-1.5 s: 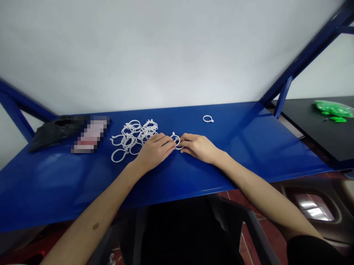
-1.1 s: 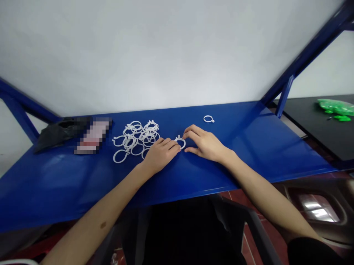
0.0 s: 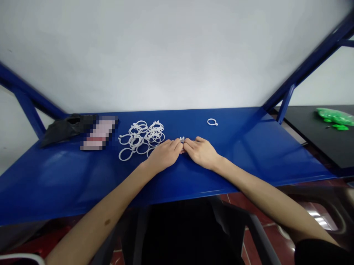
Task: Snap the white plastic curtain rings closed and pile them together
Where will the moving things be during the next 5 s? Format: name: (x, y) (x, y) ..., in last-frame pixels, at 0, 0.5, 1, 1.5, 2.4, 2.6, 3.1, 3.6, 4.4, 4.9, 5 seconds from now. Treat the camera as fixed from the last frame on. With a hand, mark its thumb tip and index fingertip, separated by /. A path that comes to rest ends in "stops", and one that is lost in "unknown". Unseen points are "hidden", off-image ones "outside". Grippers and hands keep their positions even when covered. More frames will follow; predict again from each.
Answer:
white plastic curtain ring: (180, 143) (178, 136) hidden hidden hidden hidden hidden hidden hidden hidden hidden
white plastic curtain ring: (212, 121) (212, 121) (211, 121) (183, 139) hidden hidden hidden hidden hidden hidden hidden
left hand: (181, 147)/(178, 151) (179, 142)/(178, 147) (148, 129)/(149, 128) (181, 147)/(183, 146) (152, 129)/(150, 129) (149, 130)/(146, 135) (157, 136)/(153, 126) (161, 142)/(153, 123) (152, 141)/(150, 121) (156, 149)/(152, 123) (156, 146)/(153, 124)
right hand: (183, 148)/(185, 150) (183, 142)/(183, 146) (204, 127)/(205, 124) (187, 144)/(184, 147) (190, 140)/(187, 130) (189, 140)/(187, 133) (189, 142)/(187, 138) stops

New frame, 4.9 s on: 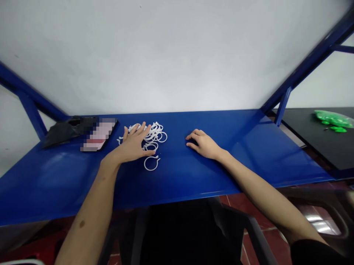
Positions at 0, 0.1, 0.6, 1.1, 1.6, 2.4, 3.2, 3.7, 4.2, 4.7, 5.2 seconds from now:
white plastic curtain ring: (151, 163) (151, 163) (152, 155) (152, 149) (152, 149) hidden hidden hidden hidden hidden hidden
white plastic curtain ring: hidden hidden hidden hidden hidden (180, 138) (180, 142) (198, 135) stops
white plastic curtain ring: hidden hidden hidden hidden hidden hidden hidden hidden (180, 137) (178, 145) (190, 136)
left hand: (155, 150)/(151, 125) (155, 148)/(152, 125) (155, 149)/(154, 128) (139, 131)/(143, 120) (145, 136)/(146, 135) (175, 142)/(175, 135) (169, 140)/(171, 140) (164, 142)/(164, 143) (173, 142)/(174, 138) (174, 142)/(177, 144) (153, 131)/(156, 129)
right hand: (188, 144)/(186, 140) (188, 144)/(186, 140) (188, 144)/(186, 140) (188, 144)/(186, 140) (187, 144)/(186, 140) (184, 138)/(184, 135) (183, 142)/(181, 143) (195, 131)/(194, 129) (183, 138)/(180, 131) (180, 145)/(177, 146) (191, 133)/(188, 133)

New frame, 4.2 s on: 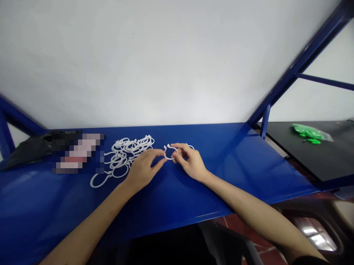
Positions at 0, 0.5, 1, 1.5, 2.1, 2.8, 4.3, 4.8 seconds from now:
white plastic curtain ring: (170, 152) (168, 162) (181, 151) (185, 151) (184, 150) (184, 150) hidden hidden
white plastic curtain ring: hidden hidden hidden hidden (165, 154) (169, 163) (189, 144) hidden
left hand: (164, 158)/(165, 154) (164, 158)/(168, 160) (142, 146)/(145, 144) (143, 149)/(140, 151) (164, 162)/(165, 163) (165, 159)/(165, 164) (154, 158)/(149, 155) (148, 149)/(148, 146)
right hand: (174, 154)/(171, 146) (171, 162)/(167, 162) (182, 148)/(179, 147) (185, 146)/(184, 140) (172, 160)/(171, 154) (173, 163)/(172, 164) (191, 140)/(188, 138) (187, 144)/(187, 142)

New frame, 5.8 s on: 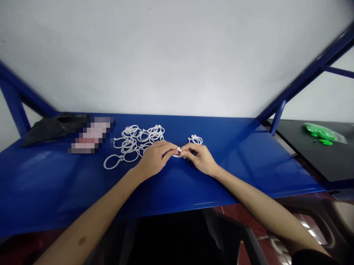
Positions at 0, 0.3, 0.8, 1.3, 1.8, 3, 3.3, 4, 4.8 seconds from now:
white plastic curtain ring: (178, 152) (180, 156) (179, 152) (181, 147) (180, 153) (197, 135) (195, 137) hidden hidden
white plastic curtain ring: hidden hidden hidden hidden hidden hidden hidden (174, 145) (181, 153)
left hand: (175, 149)/(177, 152) (177, 154)/(178, 159) (177, 152)/(176, 154) (173, 147)/(175, 145) (176, 149)/(177, 152) (162, 145)/(159, 144) (162, 146)/(160, 146) (180, 153)/(174, 155) (176, 147)/(177, 152)
right hand: (180, 152)/(179, 154) (182, 156)/(181, 159) (181, 153)/(179, 154) (184, 146)/(182, 143) (183, 151)/(183, 153) (199, 132)/(198, 132) (198, 132)/(196, 135) (179, 151)/(178, 146) (184, 149)/(183, 151)

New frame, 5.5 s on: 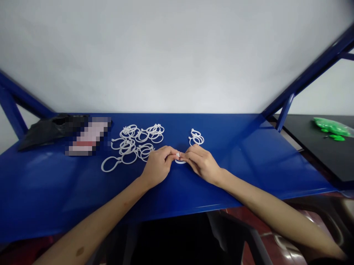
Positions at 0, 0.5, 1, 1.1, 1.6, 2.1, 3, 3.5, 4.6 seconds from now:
white plastic curtain ring: (180, 158) (195, 136) hidden hidden hidden hidden hidden hidden hidden
white plastic curtain ring: hidden hidden hidden (149, 128) (178, 143) (180, 148) (194, 134) hidden hidden
left hand: (174, 154)/(178, 158) (154, 134)/(152, 130) (149, 134)/(149, 136) (154, 135)/(153, 137) (181, 156)/(183, 154) (175, 145)/(175, 144) (164, 139)/(165, 138) (154, 133)/(152, 135) (178, 148)/(182, 146)
right hand: (184, 159)/(182, 164) (195, 133)/(193, 132) (197, 132)/(195, 129) (196, 132)/(194, 129) (184, 147)/(181, 145) (186, 149)/(182, 144) (197, 132)/(194, 133) (195, 132)/(193, 133) (184, 140)/(182, 134)

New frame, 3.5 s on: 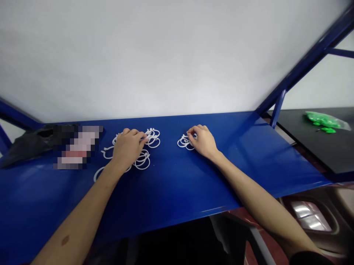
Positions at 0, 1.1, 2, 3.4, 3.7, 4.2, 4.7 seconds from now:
white plastic curtain ring: hidden (173, 140) (172, 151) hidden hidden hidden hidden
white plastic curtain ring: hidden hidden hidden (167, 142) (173, 147) (172, 152) (174, 157)
left hand: (148, 137)/(146, 140) (173, 152)/(177, 150) (169, 147)/(170, 147) (171, 150)/(169, 151) (170, 151)/(173, 149) (169, 149)/(171, 152) (169, 154)/(171, 160)
right hand: (190, 134)/(188, 135) (179, 144)/(176, 137) (176, 150)/(172, 152) (173, 144)/(172, 142) (176, 143)/(170, 138) (174, 150)/(175, 153) (176, 157)/(176, 161)

